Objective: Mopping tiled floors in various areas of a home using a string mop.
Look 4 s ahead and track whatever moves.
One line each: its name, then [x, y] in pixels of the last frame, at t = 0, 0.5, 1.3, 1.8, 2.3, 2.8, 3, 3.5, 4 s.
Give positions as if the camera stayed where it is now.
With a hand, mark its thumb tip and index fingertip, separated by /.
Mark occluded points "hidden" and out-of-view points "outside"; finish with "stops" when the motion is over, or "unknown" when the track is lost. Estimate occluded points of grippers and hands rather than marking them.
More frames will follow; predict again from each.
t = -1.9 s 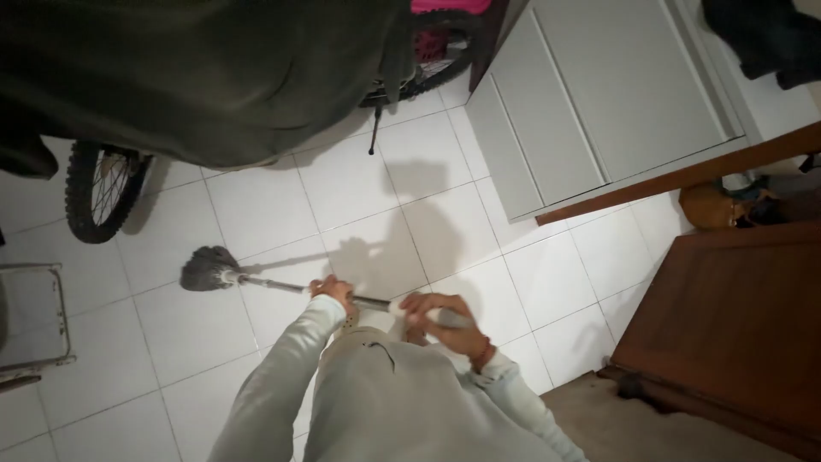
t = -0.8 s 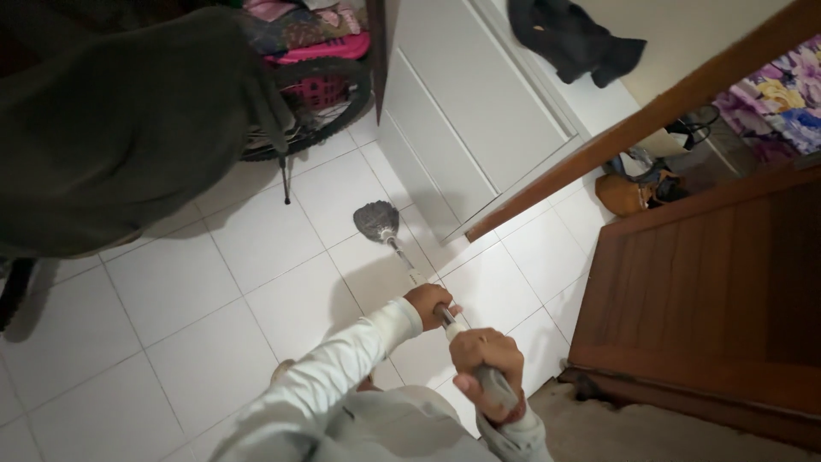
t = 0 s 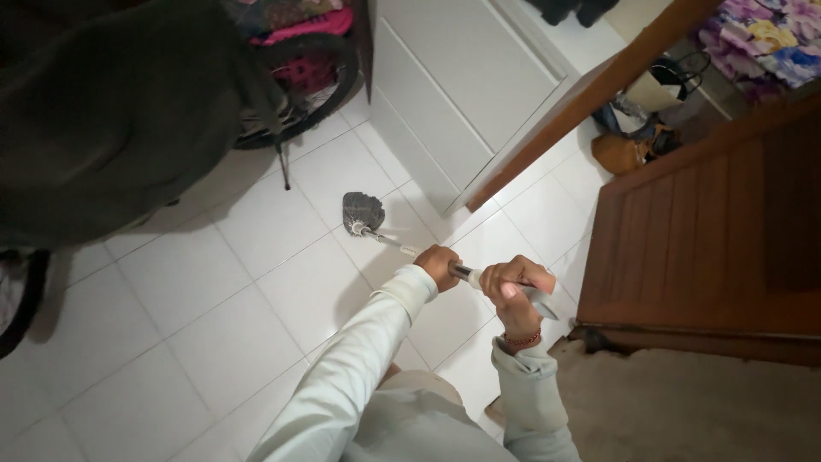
string mop with metal handle: [407, 249] [330, 346] outside [297, 429] [453, 348] [481, 335] [468, 353] [343, 387] outside
left hand: [457, 269]/[454, 278] [409, 347]/[407, 351] [264, 447]/[244, 438] [344, 414]/[352, 392] [480, 353]/[480, 355] [532, 351]/[515, 354] [512, 362]/[508, 364] [413, 366]/[407, 357] [306, 440]/[298, 430]
right hand: [504, 282]/[504, 294] [472, 370]/[469, 379] outside outside outside outside outside [498, 407]/[497, 413] outside

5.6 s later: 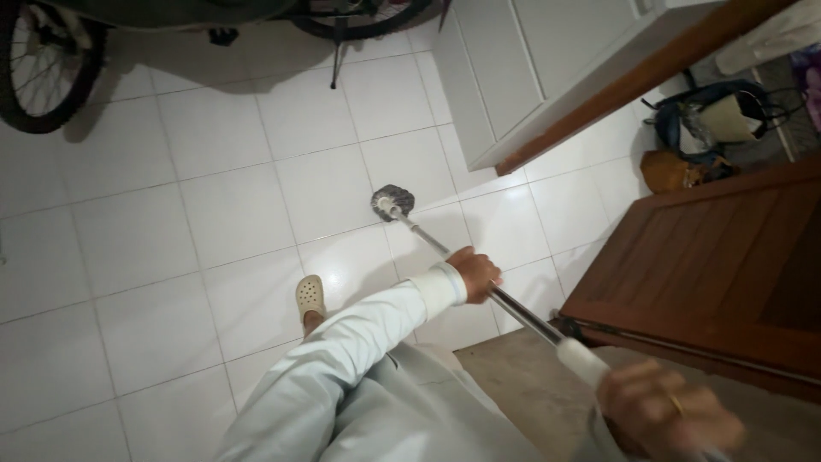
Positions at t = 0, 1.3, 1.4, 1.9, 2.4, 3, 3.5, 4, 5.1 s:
string mop with metal handle: [441, 249] [144, 229] [151, 220] [279, 209] [328, 183] [297, 183] [218, 203] [183, 262] [406, 107]
left hand: [492, 284]/[488, 288] [219, 223]/[221, 235] [230, 216]/[228, 225] [363, 232]/[357, 223] [381, 239]/[365, 232] [368, 221]/[364, 225] [301, 230]/[298, 228] [277, 279]/[276, 275] [464, 170]/[461, 176]
right hand: [650, 456]/[653, 457] [211, 276]/[222, 281] [235, 257]/[235, 265] [316, 272]/[314, 282] [288, 272]/[288, 275] [350, 241]/[353, 250] [305, 230]/[301, 235] [275, 269]/[274, 281] [502, 185]/[528, 198]

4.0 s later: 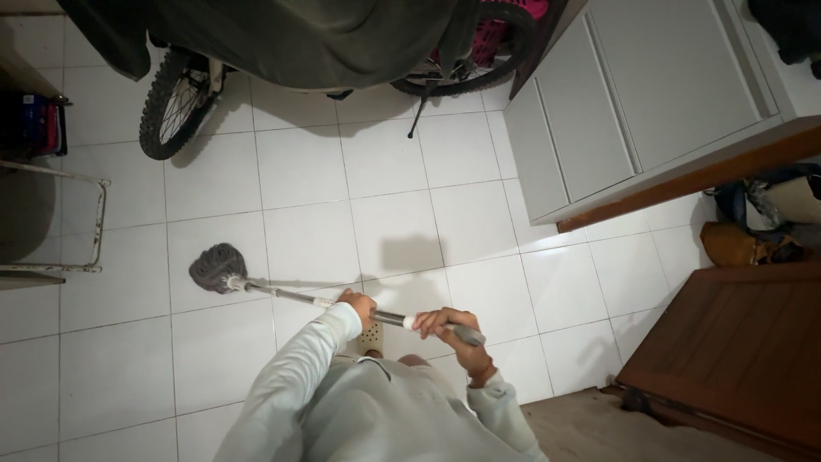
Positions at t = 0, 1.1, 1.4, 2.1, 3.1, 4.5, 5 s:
string mop with metal handle: [317, 302] [567, 191] [555, 189] [566, 202] [400, 274] [565, 173] [577, 153]
left hand: [376, 322]/[373, 317] [585, 243]/[581, 248] [547, 238]/[544, 234] [592, 231]/[584, 240] [427, 286]/[421, 287] [495, 246]/[499, 220] [415, 312]/[397, 299]
right hand: [435, 327]/[432, 337] [749, 299]/[768, 312] [632, 265]/[639, 272] [732, 248]/[738, 254] [534, 284]/[536, 285] [588, 258]/[589, 273] [597, 228]/[609, 244]

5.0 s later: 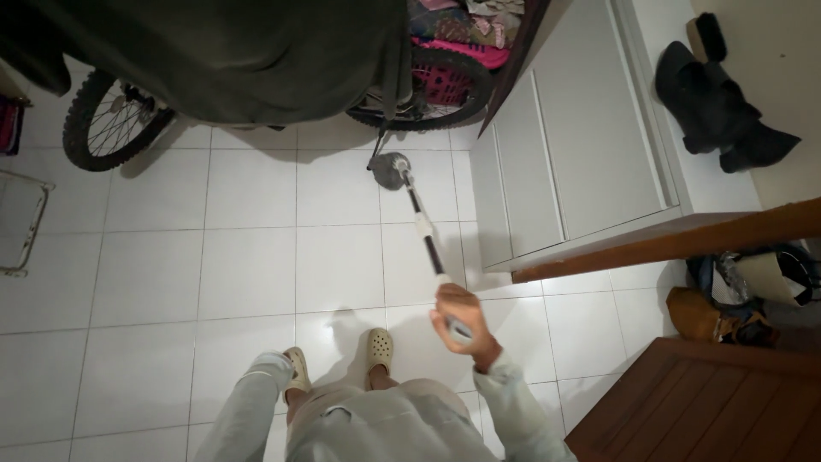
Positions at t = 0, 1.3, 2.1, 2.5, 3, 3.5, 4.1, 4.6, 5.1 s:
string mop with metal handle: [423, 225] [438, 230] [455, 283] [454, 308] [385, 269] [278, 191] [194, 167] [208, 222] [304, 210]
left hand: [316, 357]/[304, 340] [391, 276]/[392, 251] [478, 334]/[484, 308] [504, 365]/[490, 350] [431, 314]/[424, 300] [325, 240]/[326, 223] [264, 206]/[258, 198] [294, 242]/[282, 243] [366, 238]/[361, 241]
right hand: [433, 311]/[447, 330] [413, 333]/[425, 332] [542, 410]/[536, 415] [599, 443]/[586, 450] [478, 361]/[467, 361] [313, 250]/[306, 251] [245, 194]/[239, 199] [260, 243]/[257, 252] [319, 276]/[315, 281]

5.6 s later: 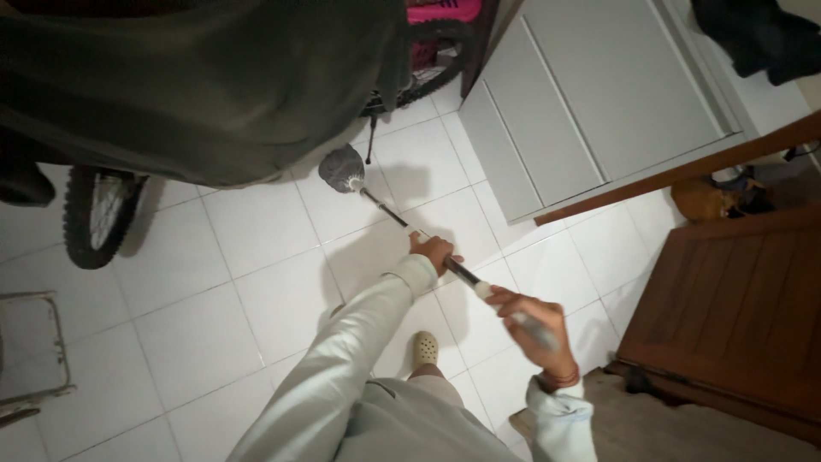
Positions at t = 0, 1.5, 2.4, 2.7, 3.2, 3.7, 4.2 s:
string mop with metal handle: [410, 231] [319, 310] [547, 291] [562, 297] [533, 299] [405, 287] [256, 315]
left hand: [460, 258]/[448, 260] [368, 301]/[366, 301] [563, 311]/[555, 308] [580, 325]/[570, 318] [559, 314]/[563, 314] [456, 294]/[455, 287] [324, 315]/[321, 309]
right hand: [503, 315]/[499, 320] [431, 354]/[430, 357] [656, 425]/[657, 423] [671, 418]/[663, 424] [709, 384]/[705, 393] [562, 294]/[550, 310] [382, 281]/[381, 302]

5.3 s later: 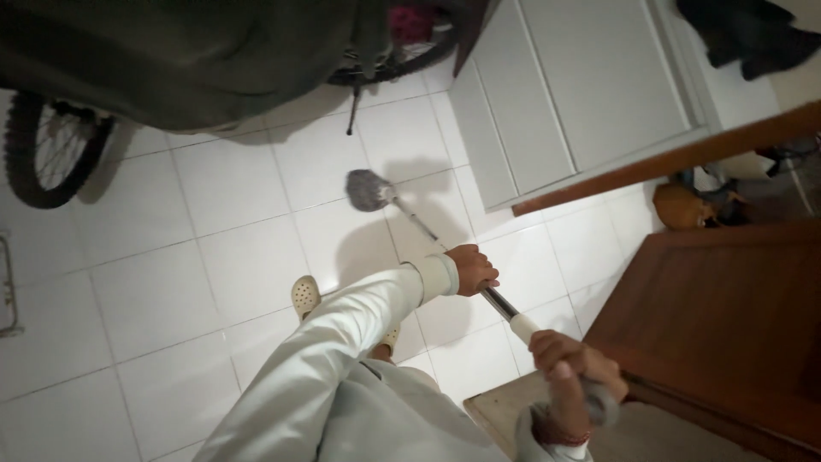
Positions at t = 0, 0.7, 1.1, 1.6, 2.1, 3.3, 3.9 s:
string mop with metal handle: [439, 244] [522, 259] [498, 282] [368, 293] [177, 322] [264, 343] [307, 328]
left hand: [497, 284]/[481, 283] [556, 297]/[538, 291] [546, 311]/[535, 309] [441, 303]/[431, 299] [266, 309]/[259, 306] [368, 327]/[350, 328] [392, 319]/[372, 326]
right hand: [552, 357]/[560, 384] [606, 353]/[606, 369] [649, 390]/[663, 410] [507, 375]/[514, 383] [252, 381]/[259, 390] outside outside

